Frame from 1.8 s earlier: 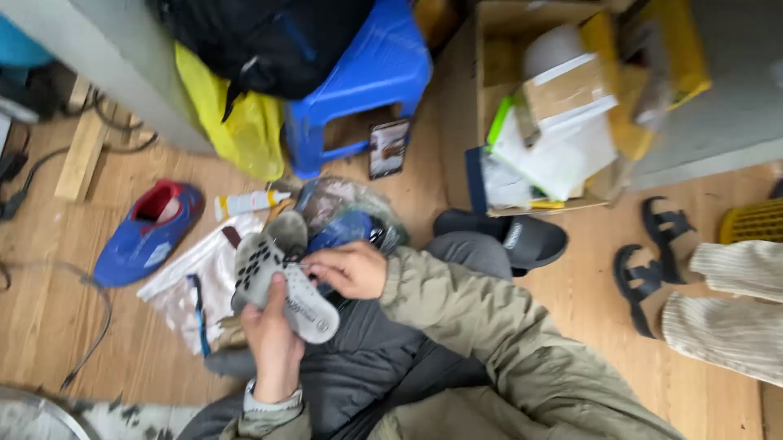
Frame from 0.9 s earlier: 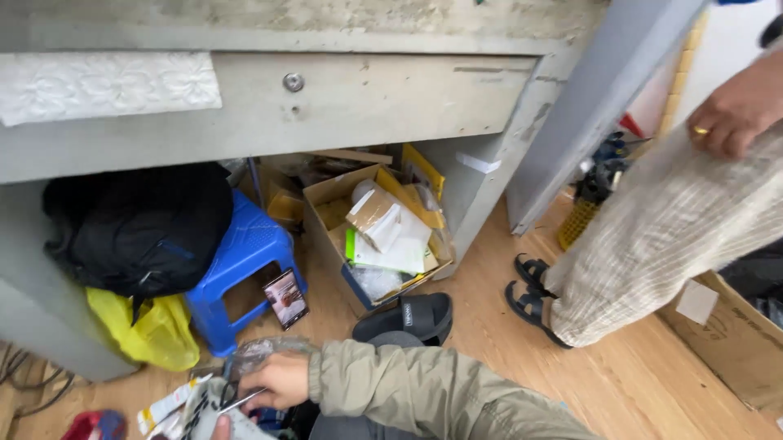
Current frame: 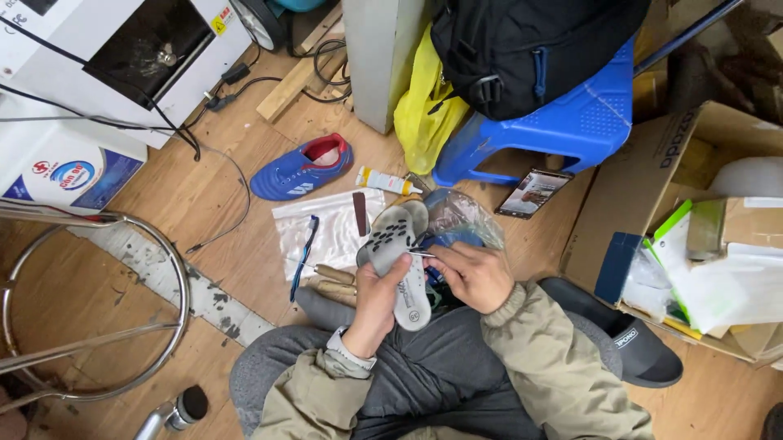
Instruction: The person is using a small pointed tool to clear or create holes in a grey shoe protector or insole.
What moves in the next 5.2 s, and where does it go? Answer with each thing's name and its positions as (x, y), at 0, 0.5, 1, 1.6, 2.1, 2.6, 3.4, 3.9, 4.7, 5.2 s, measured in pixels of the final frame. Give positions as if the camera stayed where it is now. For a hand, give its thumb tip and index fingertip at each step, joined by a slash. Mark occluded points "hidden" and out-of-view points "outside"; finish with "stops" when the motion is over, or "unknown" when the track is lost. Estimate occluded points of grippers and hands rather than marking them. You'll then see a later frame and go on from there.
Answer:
grey insole threaded with black lace: (398, 263) (400, 264) (396, 265) (400, 266) (395, 264) (386, 250) (390, 253) stops
right hand: (432, 261)/(428, 252) (434, 260)/(427, 252) (433, 260)/(427, 251) (433, 263)/(429, 253) (429, 268)/(426, 272) (431, 255)/(431, 250) (431, 258)/(421, 252) stops

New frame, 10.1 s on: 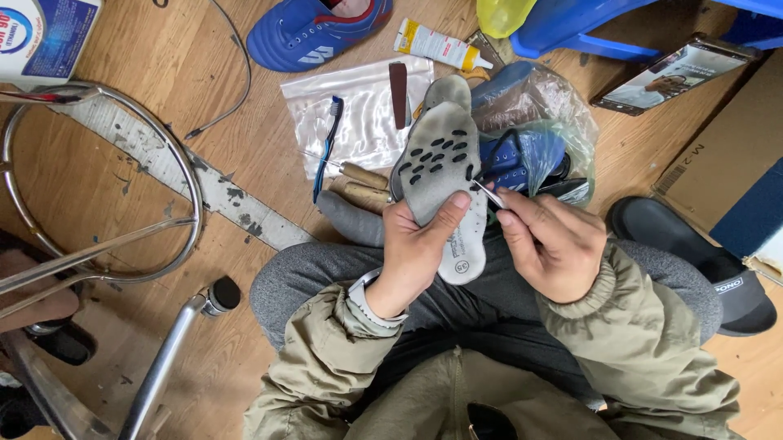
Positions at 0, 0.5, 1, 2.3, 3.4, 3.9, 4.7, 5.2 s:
grey insole threaded with black lace: (444, 189) (445, 188) (445, 188) (450, 197) (409, 170) (416, 183) (420, 174) (429, 178)
metal tweezers: (492, 196) (491, 196) (491, 194) (580, 193) (597, 136) (501, 192) (490, 205) (502, 206)
left hand: (477, 196)/(475, 197) (485, 194)/(483, 196) (473, 195)/(471, 195) (458, 195)/(455, 192) (436, 182)/(433, 167) (460, 207)/(445, 180) (465, 209)/(454, 191) (452, 196)/(456, 199)
right hand: (507, 208)/(498, 192) (506, 210)/(492, 196) (508, 207)/(491, 196) (533, 206)/(559, 212) (581, 151)/(608, 139) (524, 198)/(505, 185) (506, 216)/(508, 209) (515, 210)/(519, 203)

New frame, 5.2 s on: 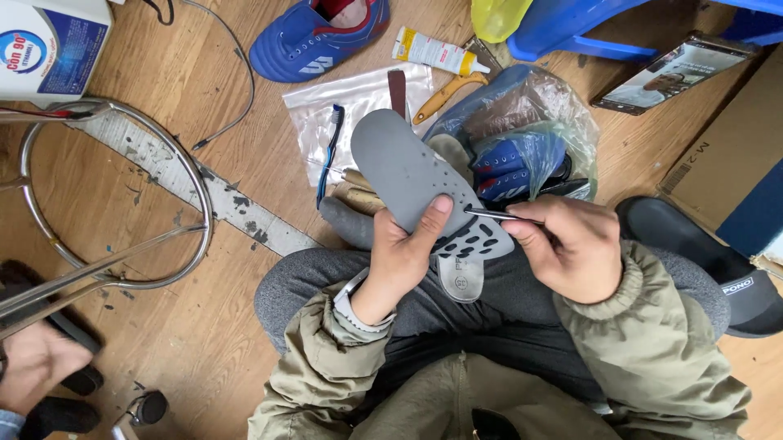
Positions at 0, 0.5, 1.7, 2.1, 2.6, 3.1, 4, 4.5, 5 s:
grey insole threaded with black lace: (425, 189) (427, 187) (468, 280) (475, 246) (459, 192) (453, 177) (452, 172) (458, 168) (460, 172)
metal tweezers: (495, 215) (495, 210) (523, 223) (541, 172) (484, 219) (469, 205) (460, 205) stops
left hand: (446, 206)/(451, 210) (466, 223)/(458, 218) (465, 274)/(484, 237) (464, 234)/(475, 209) (437, 201)/(437, 178) (435, 200)/(432, 167) (432, 197)/(428, 162) (444, 199)/(436, 163) (443, 201)/(441, 171)
right hand: (509, 219)/(513, 212) (514, 214)/(502, 209) (538, 231)/(521, 238) (523, 195)/(525, 169) (506, 235)/(491, 221) (487, 224)/(478, 202) (468, 224)/(474, 203) (462, 216)/(475, 196) (470, 219)/(466, 218)

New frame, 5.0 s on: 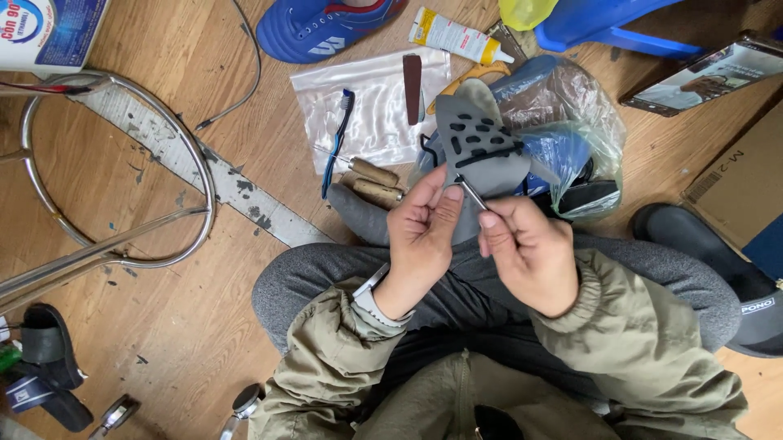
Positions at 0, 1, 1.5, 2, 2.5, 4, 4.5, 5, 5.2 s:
right hand: (486, 213)/(481, 211) (481, 211)/(480, 193) (488, 210)/(471, 219) (486, 212)/(476, 199) (481, 215)/(484, 186) stops

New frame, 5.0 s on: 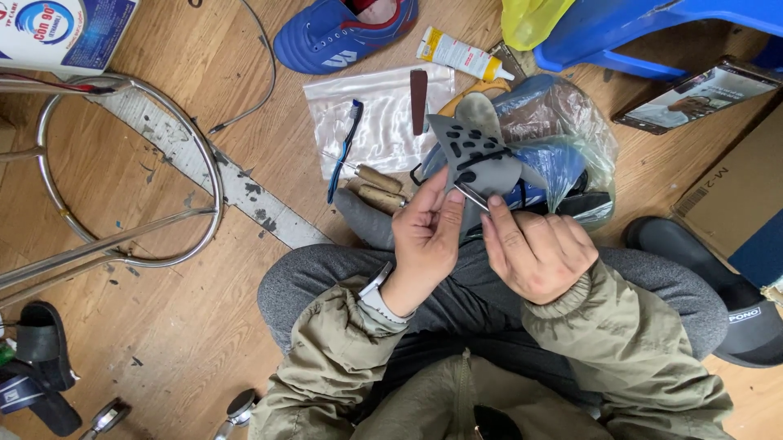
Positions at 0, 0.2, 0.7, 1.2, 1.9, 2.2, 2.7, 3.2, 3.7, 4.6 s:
metal tweezers: (473, 197) (475, 196) (477, 198) (476, 202) (475, 203) (474, 200) (474, 199) (474, 202) (475, 198) (490, 215)
right hand: (490, 221)/(493, 192) (493, 217)/(492, 189) (489, 212)/(487, 196) (494, 214)/(476, 215) (494, 215)/(476, 222) (484, 215)/(486, 194) (493, 213)/(482, 210) (498, 214)/(477, 220) (488, 212)/(492, 190) (497, 210)/(479, 225)

